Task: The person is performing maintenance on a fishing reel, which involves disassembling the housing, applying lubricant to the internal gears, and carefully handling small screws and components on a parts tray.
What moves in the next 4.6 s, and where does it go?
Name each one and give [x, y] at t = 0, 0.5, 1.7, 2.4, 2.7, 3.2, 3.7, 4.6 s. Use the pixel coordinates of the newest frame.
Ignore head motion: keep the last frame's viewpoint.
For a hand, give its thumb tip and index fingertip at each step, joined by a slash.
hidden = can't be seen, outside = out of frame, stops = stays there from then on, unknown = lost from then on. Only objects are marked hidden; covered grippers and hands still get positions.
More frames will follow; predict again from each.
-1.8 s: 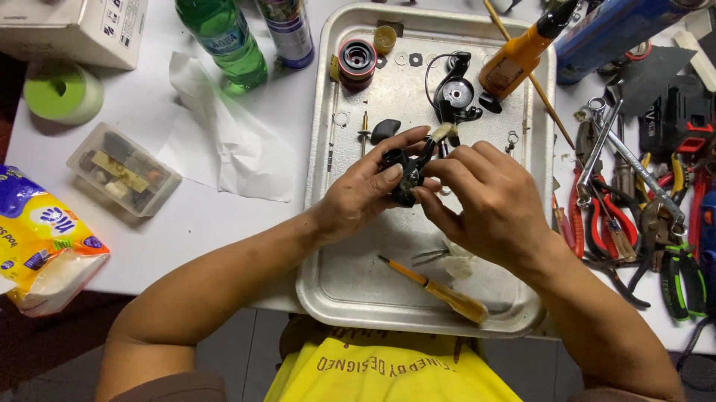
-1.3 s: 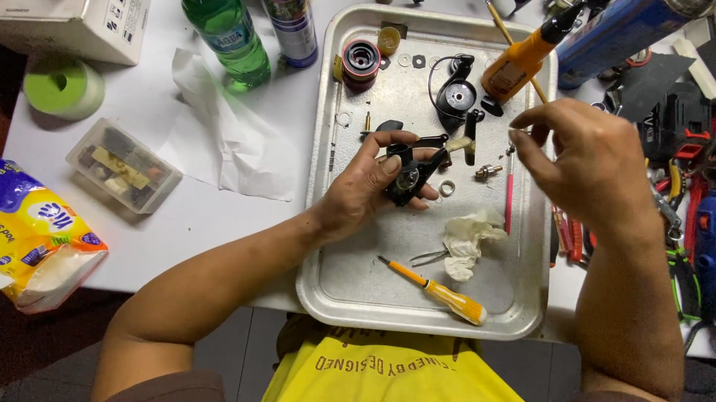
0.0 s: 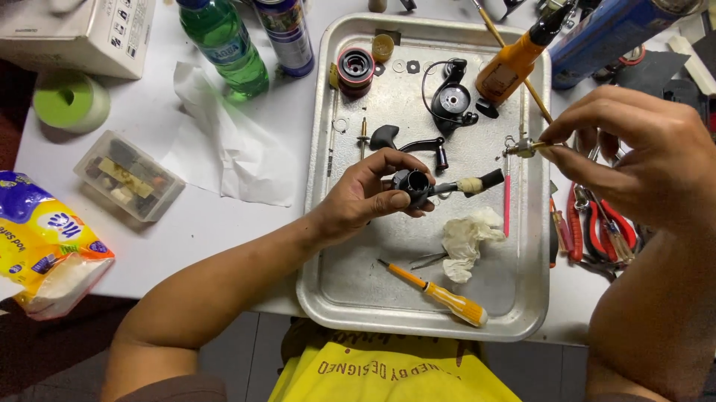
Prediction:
black fishing reel body: [414, 189] [415, 199] [411, 195] [408, 193] [406, 190] [403, 187] [387, 181] [410, 181]
brass pinion gear with bearing: [524, 147] [445, 181] [434, 187] [424, 191] [422, 189] [418, 184] [398, 190] [421, 169]
left hand: [405, 199]/[421, 172] [407, 219]/[425, 179] [408, 216]/[421, 175] [411, 214]/[420, 171] [411, 213]/[418, 168] [410, 211]/[412, 167] [388, 199]/[396, 170] [408, 197]/[427, 155]
right hand: [545, 151]/[548, 138] [463, 181]/[461, 167] [443, 190]/[444, 175] [427, 192]/[429, 181] [421, 192]/[429, 176] [411, 182]/[425, 171] [395, 191]/[405, 183] [419, 170]/[428, 158]

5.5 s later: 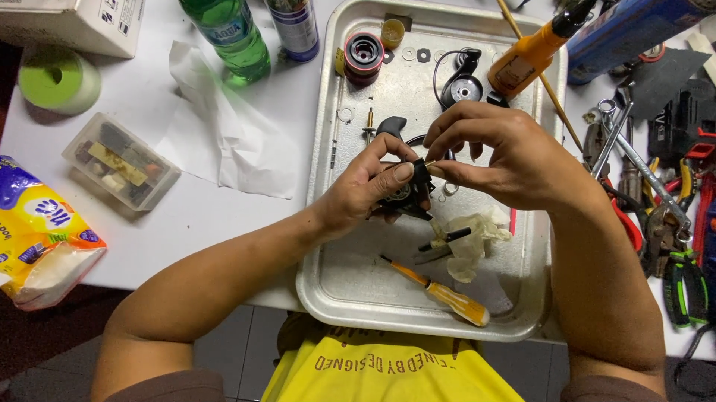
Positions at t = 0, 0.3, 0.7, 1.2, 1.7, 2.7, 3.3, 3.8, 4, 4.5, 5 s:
brass pinion gear with bearing: [428, 165] [427, 168] [418, 176] [415, 179] [407, 179] [401, 188] [402, 191] [407, 194] stops
red-handled paintbrush: [512, 214] [512, 214] hidden hidden hidden [516, 195] [533, 192] [525, 172] [500, 169] [491, 176] [498, 166]
left hand: [408, 168]/[411, 165] [409, 177]/[415, 168] [403, 190]/[423, 160] [399, 195]/[425, 164] [397, 198]/[417, 164] [409, 204]/[423, 169] [408, 209]/[423, 173] [415, 214]/[431, 181] stops
right hand: [434, 173]/[430, 161] [431, 180]/[431, 163] [447, 182]/[443, 159] [445, 209]/[425, 181] [448, 218]/[426, 187] [509, 176]/[534, 200] [529, 188]/[538, 198] [482, 183]/[492, 163] [464, 183]/[468, 162] [458, 182]/[455, 169] [465, 179]/[466, 164]

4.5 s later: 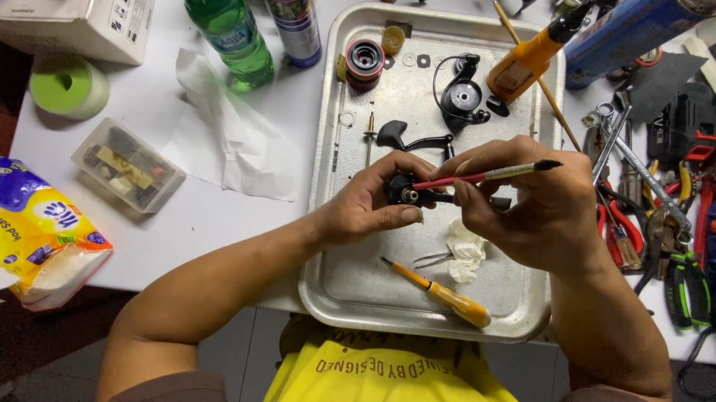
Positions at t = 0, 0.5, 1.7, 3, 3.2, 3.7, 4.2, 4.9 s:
black fishing reel body: [405, 191] [404, 191] [405, 186] [388, 152] [390, 154] [396, 169] [394, 167] [389, 160]
brass pinion gear with bearing: [409, 195] [409, 194] [409, 188] [382, 141] [386, 144] [395, 162] [393, 160] [387, 153]
red-handled paintbrush: [488, 175] [489, 166] [475, 167] [522, 193] [518, 194] [516, 194] stops
left hand: [415, 213]/[428, 180] [417, 214]/[429, 184] [417, 207]/[428, 177] [393, 165]/[403, 138] [395, 172]/[405, 142] [403, 192]/[415, 157] [401, 190]/[415, 154] [393, 185]/[408, 149]
right hand: [456, 182]/[452, 169] [462, 179]/[464, 165] [453, 177]/[454, 169] [517, 186]/[532, 196] [516, 185]/[532, 193] [511, 186]/[532, 196] [500, 183]/[536, 196] [481, 248]/[470, 239]

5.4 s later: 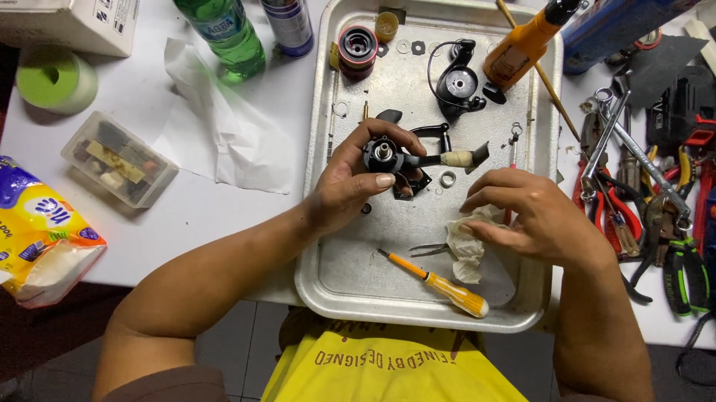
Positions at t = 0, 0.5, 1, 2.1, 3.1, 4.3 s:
black fishing reel body: [385, 155] [384, 153] [382, 151] [314, 85] [371, 134] [344, 107]
brass pinion gear with bearing: [384, 151] [382, 148] [380, 145] [288, 70] [371, 130] [341, 99]
left hand: [390, 182]/[403, 143] [387, 181]/[404, 138] [386, 177]/[403, 135] [318, 103]/[320, 61] [387, 156]/[390, 120] [361, 125]/[360, 89]
right hand: [465, 228]/[466, 217] [457, 195]/[450, 185] [446, 197]/[442, 186] [467, 173]/[473, 164] [473, 214]/[480, 184] [469, 221]/[472, 196]

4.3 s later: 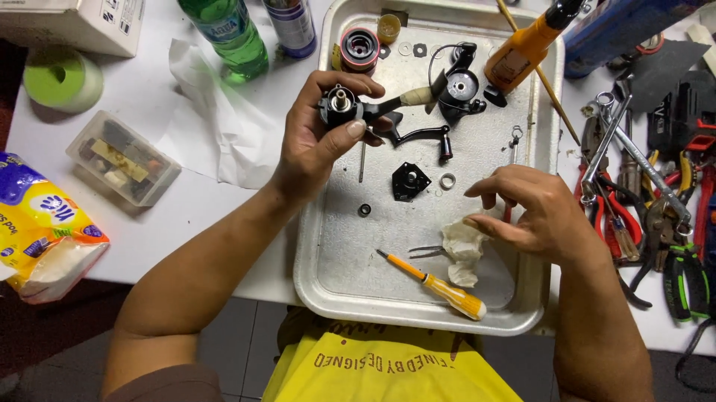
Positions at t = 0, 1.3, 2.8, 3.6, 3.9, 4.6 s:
black fishing reel body: [343, 108] [366, 140] [395, 177] [380, 179] [375, 180] [375, 188]
brass pinion gear with bearing: [340, 100] [379, 134] [399, 175] [384, 174] [375, 175] [378, 186]
silver metal sleeve ring: [446, 181] [447, 183] [525, 188] [518, 172] [510, 175] [470, 185]
left hand: [360, 127]/[359, 91] [393, 155]/[398, 123] [405, 194]/[418, 165] [385, 202]/[408, 179] [372, 201]/[401, 186] [401, 226]/[418, 183]
right hand: [468, 223]/[471, 198] [448, 190]/[451, 174] [536, 197]/[539, 178] [524, 186]/[530, 160] [510, 186]/[515, 165] [462, 199]/[473, 172]

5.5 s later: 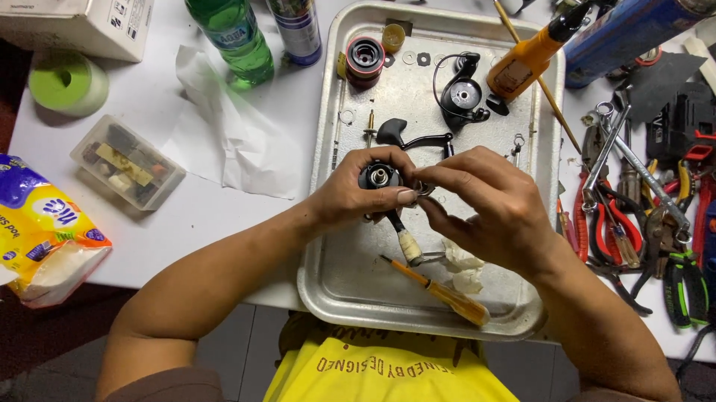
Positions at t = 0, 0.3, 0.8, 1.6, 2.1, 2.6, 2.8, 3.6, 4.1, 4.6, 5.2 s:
black fishing reel body: [380, 182] [394, 182] [416, 210] [369, 202] [364, 211] [359, 221] stops
brass pinion gear with bearing: [379, 176] [400, 173] [433, 207] [384, 201] [376, 211] hidden hidden hidden hidden hidden [375, 211]
silver metal sleeve ring: [422, 186] [487, 176] [461, 169] [459, 167] [459, 168] [492, 150] [509, 143] [487, 163] [456, 197] [423, 158] [362, 96]
small crumpled stained tissue: [464, 264] [464, 264] [464, 264] [464, 264] [464, 264] [464, 264] [464, 264] [485, 278] [478, 275] [478, 275] [469, 273]
left hand: [414, 193]/[417, 180] [422, 207]/[417, 179] [426, 233]/[425, 189] [369, 223]/[371, 181] [361, 231]/[363, 189] [402, 213]/[398, 178] [451, 247]/[470, 215] [474, 242]/[486, 215] [441, 197]/[458, 186] [419, 166]/[435, 146] [348, 93]/[378, 89]
right hand: [423, 191]/[416, 175] [486, 188]/[484, 165] [459, 176]/[458, 157] [458, 174]/[456, 157] [456, 175]/[456, 157] [486, 159]/[490, 140] [505, 146]/[511, 130] [484, 167]/[489, 146] [457, 198]/[457, 183] [476, 188]/[484, 155] [465, 255]/[466, 257]

